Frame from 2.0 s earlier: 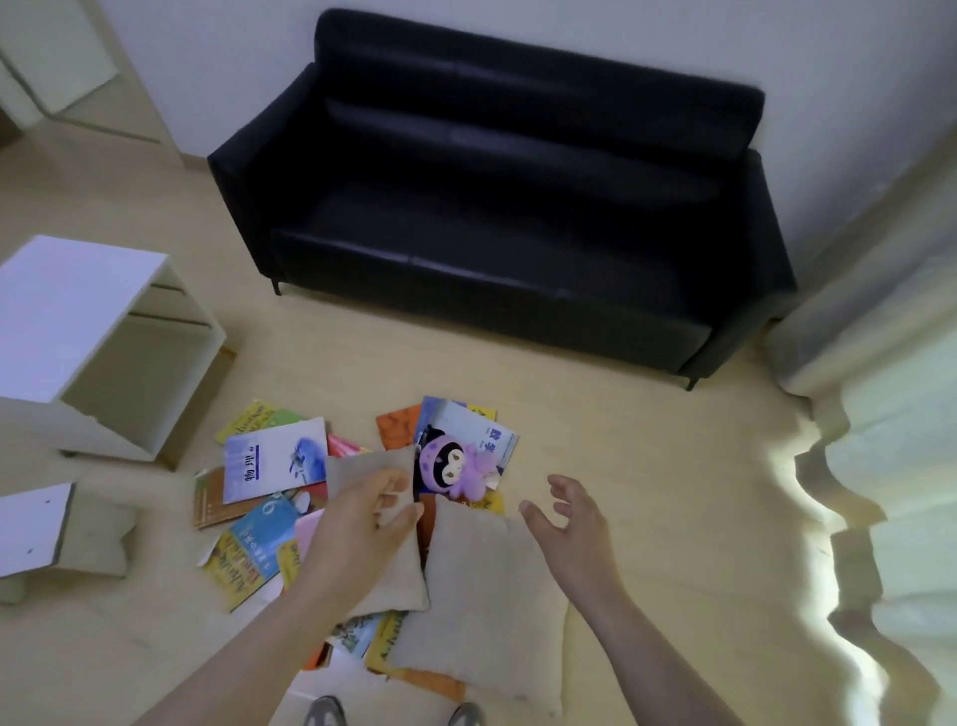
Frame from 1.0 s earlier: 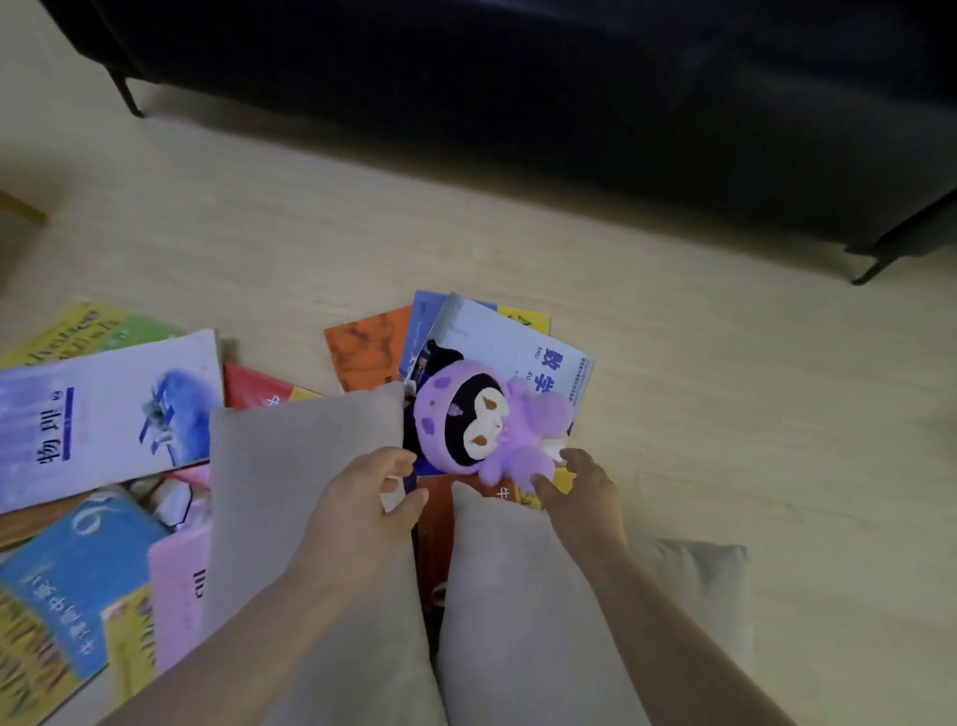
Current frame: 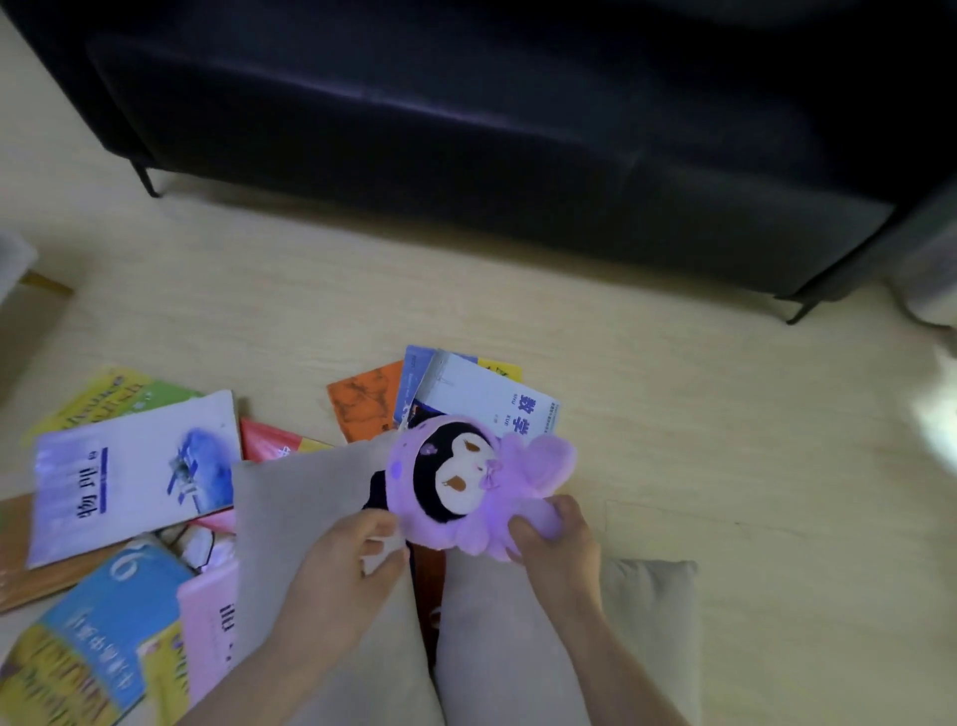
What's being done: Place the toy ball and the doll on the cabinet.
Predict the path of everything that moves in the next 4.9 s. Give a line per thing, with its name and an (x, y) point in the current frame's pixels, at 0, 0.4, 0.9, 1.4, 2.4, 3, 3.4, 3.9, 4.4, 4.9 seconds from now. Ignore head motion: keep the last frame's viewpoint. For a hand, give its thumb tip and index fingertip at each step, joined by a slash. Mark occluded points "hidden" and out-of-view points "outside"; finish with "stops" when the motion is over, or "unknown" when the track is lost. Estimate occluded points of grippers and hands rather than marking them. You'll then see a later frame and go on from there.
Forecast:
purple plush doll: (478, 485) (623, 520) hidden hidden hidden hidden hidden hidden hidden hidden
left hand: (398, 557)/(401, 526) (388, 721)/(389, 646) unknown
right hand: (517, 523)/(529, 508) (738, 612)/(778, 551) unknown

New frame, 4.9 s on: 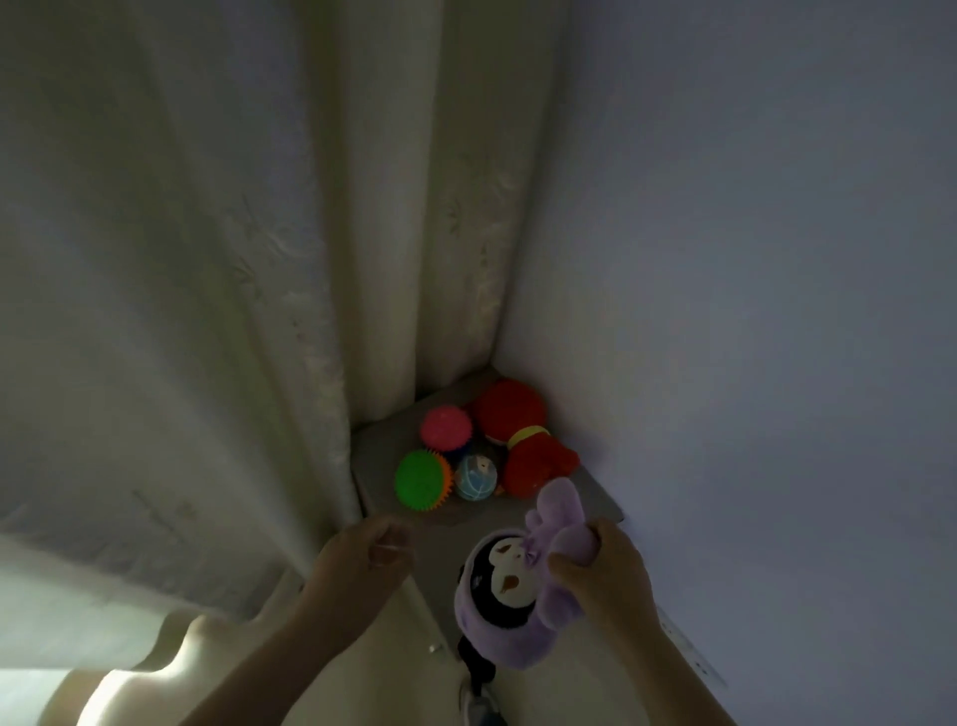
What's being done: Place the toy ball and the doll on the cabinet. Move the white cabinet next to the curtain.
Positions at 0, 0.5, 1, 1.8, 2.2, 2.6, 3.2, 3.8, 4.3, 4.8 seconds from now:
purple plush doll: (523, 579) (501, 544) (488, 561) (498, 573) (498, 573) (498, 573) hidden hidden hidden hidden
left hand: (409, 556)/(416, 544) (430, 518)/(436, 500) (432, 520)/(433, 503) (460, 514)/(460, 503) (435, 531)/(434, 519) (336, 669)/(323, 653) unknown
right hand: (552, 560)/(570, 541) (522, 515)/(531, 496) (534, 535)/(539, 517) (535, 503)/(549, 493) (505, 490)/(515, 467) (421, 564)/(422, 530) unknown

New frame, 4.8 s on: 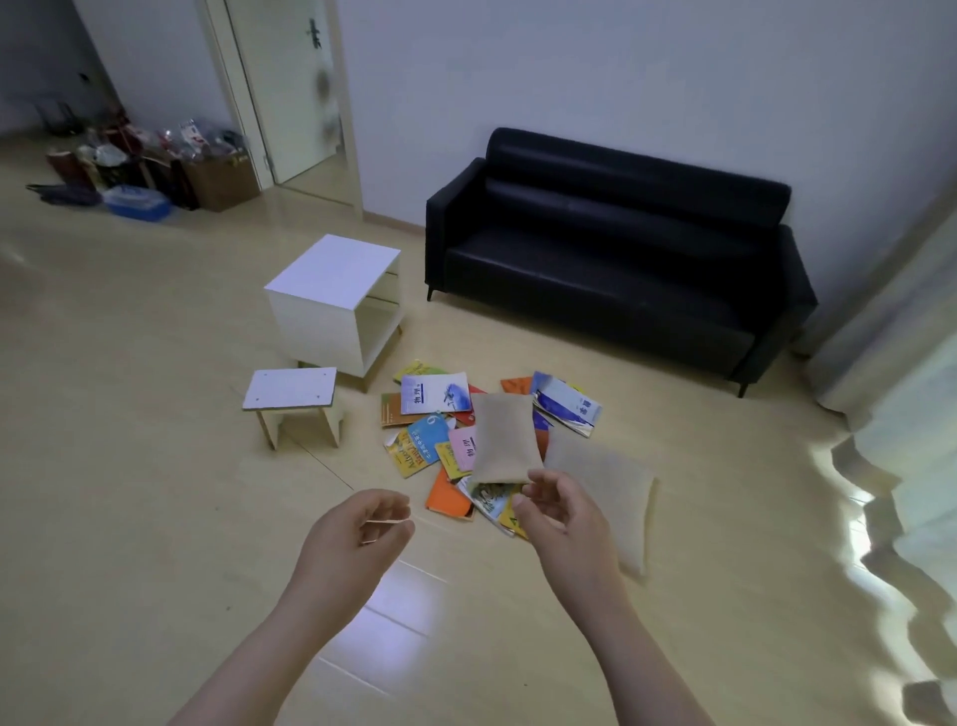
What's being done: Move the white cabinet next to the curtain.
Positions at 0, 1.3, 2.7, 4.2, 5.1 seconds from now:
left hand: (408, 526)/(415, 508) (303, 240)/(307, 233) (287, 175)/(290, 174) (309, 258)/(301, 263) (307, 253)/(294, 261)
right hand: (514, 497)/(522, 476) (366, 236)/(369, 228) (344, 189)/(350, 191) (366, 270)/(380, 280) (357, 267)/(370, 276)

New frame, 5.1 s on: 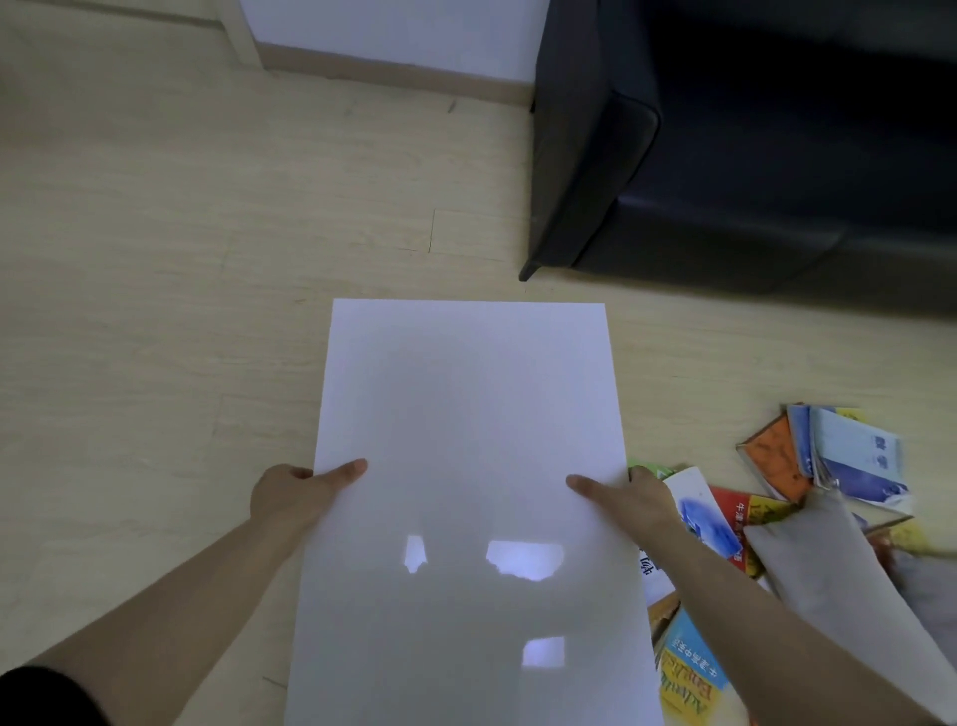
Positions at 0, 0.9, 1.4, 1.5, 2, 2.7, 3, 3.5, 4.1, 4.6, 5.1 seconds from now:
small white cabinet: (471, 501) outside hidden hidden hidden hidden hidden hidden hidden hidden hidden

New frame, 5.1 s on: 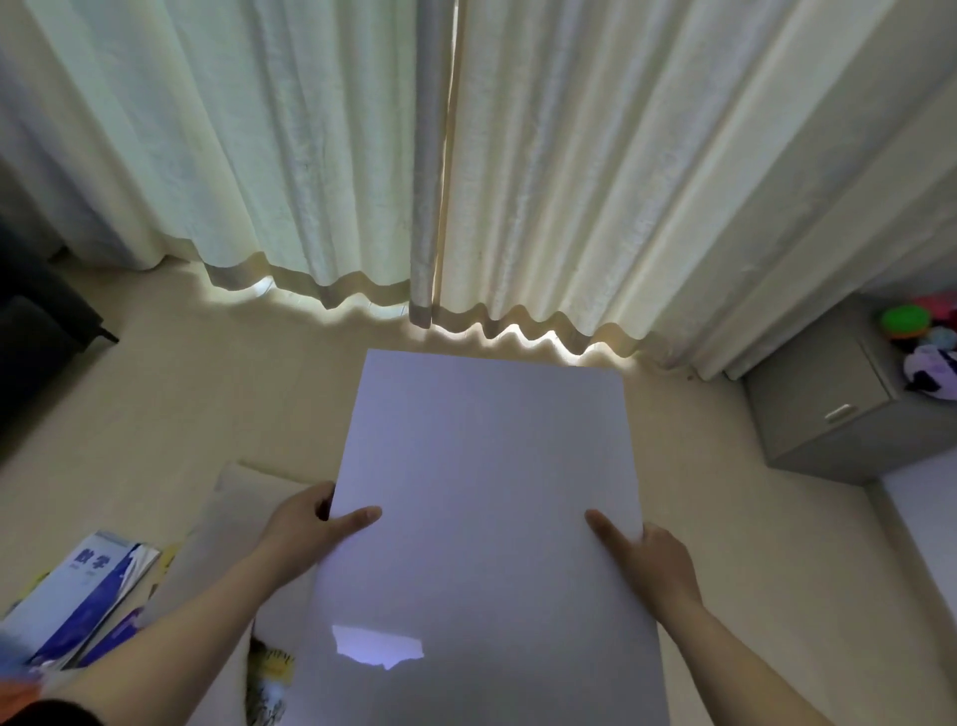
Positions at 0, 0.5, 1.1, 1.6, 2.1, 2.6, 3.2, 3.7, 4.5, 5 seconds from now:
small white cabinet: (486, 527) (492, 383) (460, 281) (388, 215) (341, 172) (278, 167) (238, 222) (255, 253) (264, 267) (265, 257)
left hand: (378, 509)/(366, 504) (404, 372)/(390, 377) (392, 265)/(365, 299) (326, 213)/(308, 228) (285, 164)/(270, 195) (225, 165)/(217, 210) (181, 220)/(169, 238) (205, 248)/(193, 253) (220, 255)/(209, 261) (228, 258)/(207, 263)
right hand: (589, 511)/(613, 540) (573, 359)/(593, 389) (516, 253)/(529, 278) (439, 188)/(460, 200) (379, 146)/(401, 170) (306, 129)/(332, 160) (269, 190)/(301, 219) (289, 230)/(314, 251) (301, 249)/(322, 266) (310, 248)/(328, 253)

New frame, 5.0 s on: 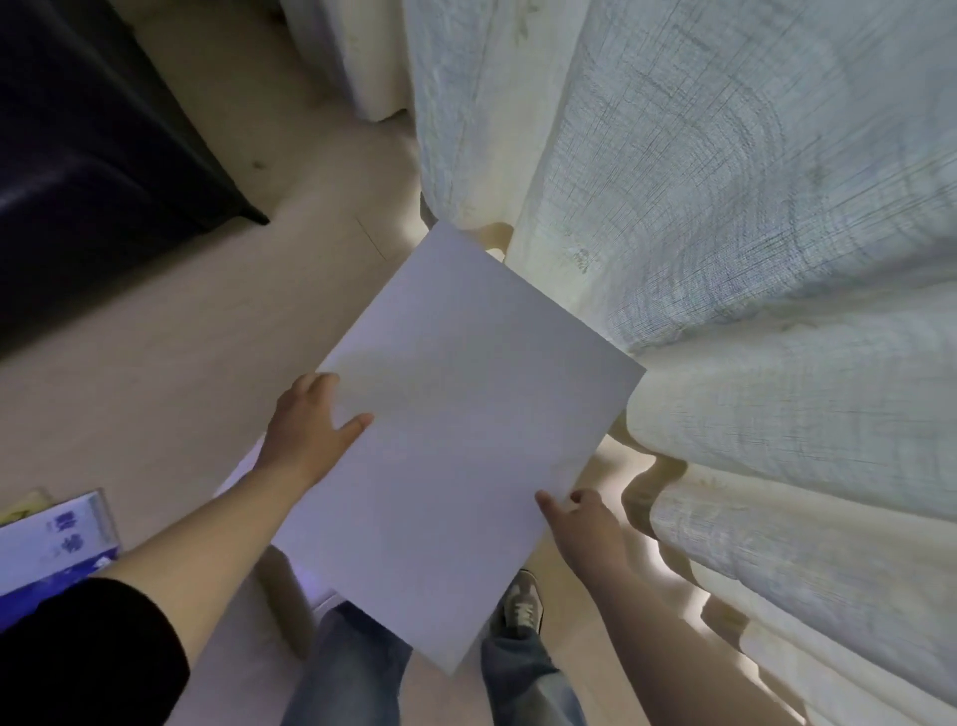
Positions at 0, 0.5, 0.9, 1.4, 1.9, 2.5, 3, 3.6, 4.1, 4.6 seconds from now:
small white cabinet: (441, 442) (444, 458) (455, 468) (448, 450) (399, 438) (322, 408) (275, 362) (251, 323) (258, 293) (261, 264)
left hand: (366, 414)/(332, 379) (455, 590)/(408, 555) (518, 620)/(431, 582) (517, 568)/(425, 543) (439, 574)/(351, 527) (285, 527)/(229, 457) (204, 441)/(169, 371) (205, 361)/(141, 340) (194, 313)/(135, 281) (190, 277)/(133, 241)
right hand: (542, 487)/(570, 493) (559, 574)/(573, 538) (578, 597)/(558, 524) (529, 534)/(498, 461) (460, 543)/(446, 467) (376, 460)/(382, 388) (318, 421)/(344, 358) (277, 395)/(316, 327) (277, 286)/(272, 220) (288, 261)/(295, 200)

